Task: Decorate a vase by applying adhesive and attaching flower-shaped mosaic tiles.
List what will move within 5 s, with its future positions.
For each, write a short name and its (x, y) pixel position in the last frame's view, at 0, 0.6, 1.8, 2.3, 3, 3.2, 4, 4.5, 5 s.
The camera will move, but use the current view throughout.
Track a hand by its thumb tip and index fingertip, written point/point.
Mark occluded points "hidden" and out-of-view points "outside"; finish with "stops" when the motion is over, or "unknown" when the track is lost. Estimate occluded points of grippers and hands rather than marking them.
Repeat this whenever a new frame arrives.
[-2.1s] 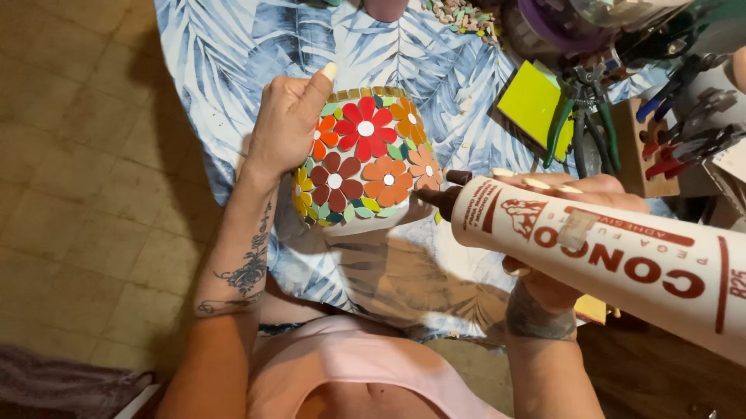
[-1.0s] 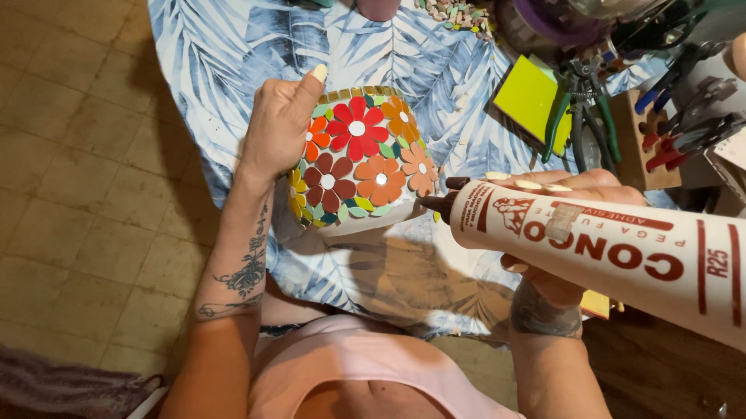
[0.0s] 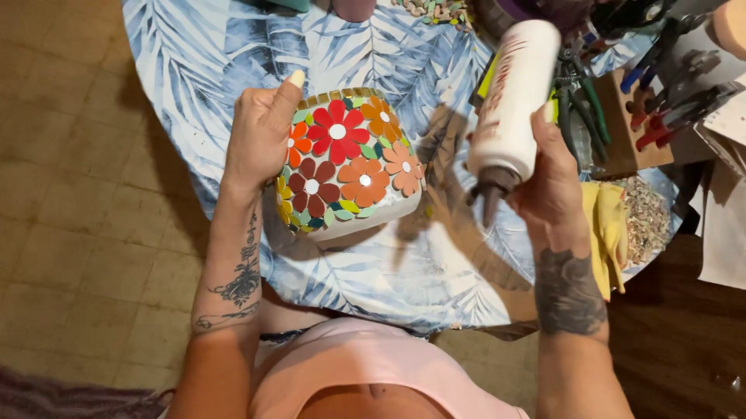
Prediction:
white adhesive bottle: (513, 111) (473, 142) stops
yellow-green leaf tile: hidden hidden (388, 216) (386, 206) (387, 206) (384, 209) (379, 203) (370, 216) (372, 217)
right hand: (540, 117)/(501, 91) (428, 178)/(431, 162) (397, 220)/(399, 206) (401, 203)/(398, 195) (409, 214)/(403, 202) (406, 268)/(395, 208) (466, 204)/(469, 145) (448, 195)/(437, 156) (422, 195)/(417, 187)

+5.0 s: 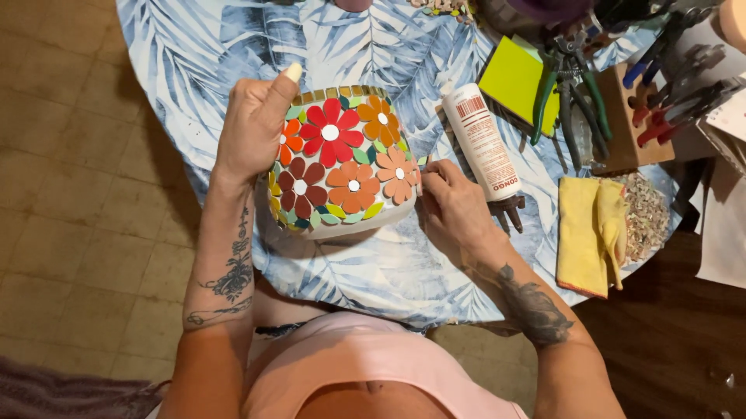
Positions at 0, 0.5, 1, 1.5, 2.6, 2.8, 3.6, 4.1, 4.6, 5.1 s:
white adhesive bottle: (483, 145) (483, 145) (484, 136) (609, 195) (476, 140) stops
dark teal leaf tile: hidden hidden hidden hidden (426, 171) (422, 212) (387, 212) stops
right hand: (423, 189)/(418, 181) (439, 182)/(433, 178) (476, 158)/(498, 156) (550, 232)/(658, 173) (429, 175)/(437, 169) (418, 220)/(433, 204) (390, 216)/(401, 202) stops

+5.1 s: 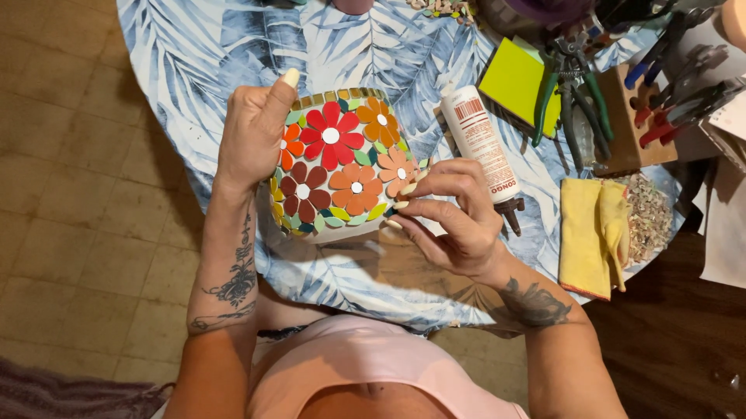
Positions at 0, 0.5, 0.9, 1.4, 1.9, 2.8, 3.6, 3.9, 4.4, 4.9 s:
right hand: (394, 215)/(404, 201) (397, 221)/(414, 200) (398, 213)/(411, 205) (398, 211)/(408, 202) (420, 218)/(420, 204) (392, 213)/(405, 199) stops

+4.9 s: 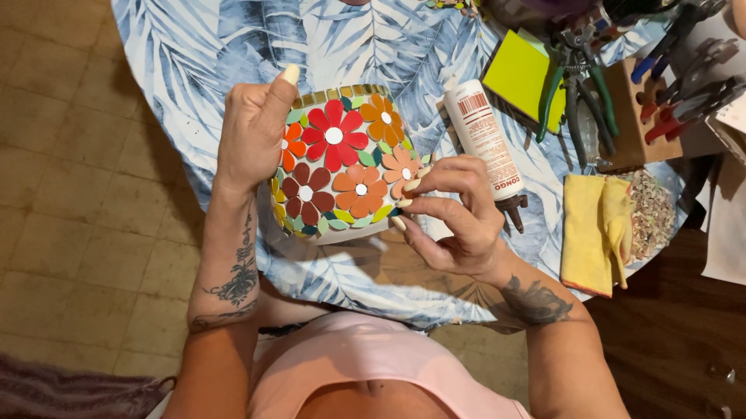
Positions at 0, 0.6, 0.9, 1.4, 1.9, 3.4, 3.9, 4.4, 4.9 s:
right hand: (400, 213)/(409, 201) (401, 212)/(413, 204) (401, 213)/(412, 201) (420, 255)/(419, 228) (410, 252)/(403, 224) (406, 268)/(400, 215) (397, 255)/(399, 212) (411, 219)/(417, 205) (404, 216)/(414, 205)

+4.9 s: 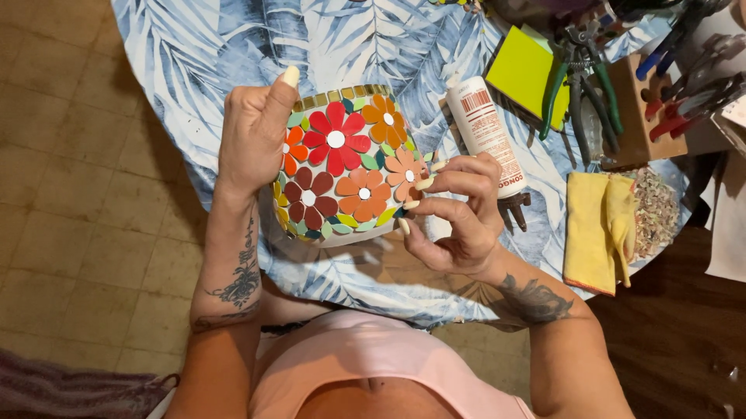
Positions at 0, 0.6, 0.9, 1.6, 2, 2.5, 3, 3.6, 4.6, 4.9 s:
flower mosaic vase: (347, 164) (347, 164) (345, 164) (349, 166) (349, 166) (351, 166) (346, 164) (322, 167) (430, 112) (399, 140)
yellow-green leaf tile: (385, 216) (384, 216) (384, 214) (387, 217) (387, 217) (392, 216) (383, 216) (326, 223) (435, 222) (410, 218)
dark teal leaf tile: (401, 212) (400, 211) (400, 210) (400, 215) (402, 213) (405, 213) (399, 213) (347, 219) (467, 219) (430, 217)
left hand: (294, 74)/(262, 133) (293, 75)/(259, 131) (292, 74)/(260, 132) (295, 75)/(264, 130) (295, 77)/(263, 132) (299, 77)/(267, 131) (298, 77)/(266, 131) (253, 86)/(237, 142) unknown
right hand: (407, 215)/(417, 204) (415, 233)/(409, 219) (412, 225)/(408, 222) (418, 229)/(414, 223) (430, 276)/(432, 252) (406, 272)/(422, 248) (451, 238)/(463, 198) (360, 240)/(400, 134) (464, 189)/(522, 108) (445, 175)/(486, 110)

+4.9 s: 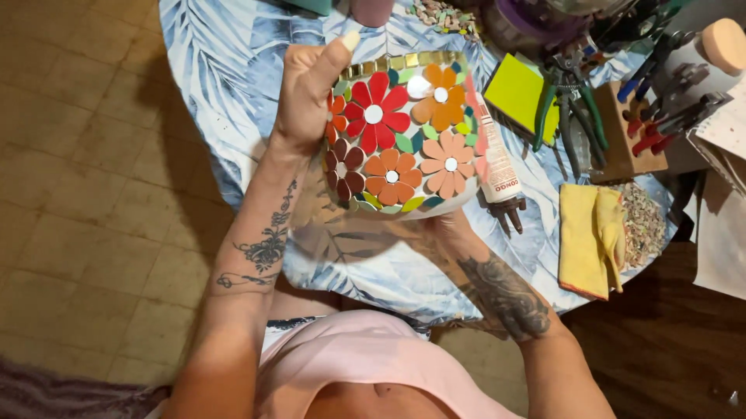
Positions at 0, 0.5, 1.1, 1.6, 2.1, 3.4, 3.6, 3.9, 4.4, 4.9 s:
flower mosaic vase: (404, 134) (420, 121) (403, 129) (395, 138) (378, 149) (355, 186) (348, 193) (358, 211) (364, 241) (364, 241)
yellow-green leaf tile: (413, 204) (462, 171) hidden hidden hidden hidden hidden hidden hidden hidden
dark teal leaf tile: (431, 203) (478, 167) (391, 183) hidden hidden hidden hidden hidden hidden hidden
left hand: (351, 46)/(325, 97) (377, 28)/(349, 84) (526, 40)/(444, 38) (469, 81)/(420, 111) (450, 92)/(391, 111) (390, 225)/(337, 192) (384, 248)/(339, 218) (418, 287)/(368, 274) (481, 228)/(469, 193) (472, 176)/(462, 161)
right hand: (445, 172)/(481, 116) (454, 195)/(480, 151) (416, 184)/(453, 125) (413, 198)/(451, 140) (399, 202)/(447, 145) (478, 223)/(473, 194) (475, 228)/(472, 203) (476, 226)/(472, 213) (491, 195)/(481, 172) (480, 176)/(476, 158)

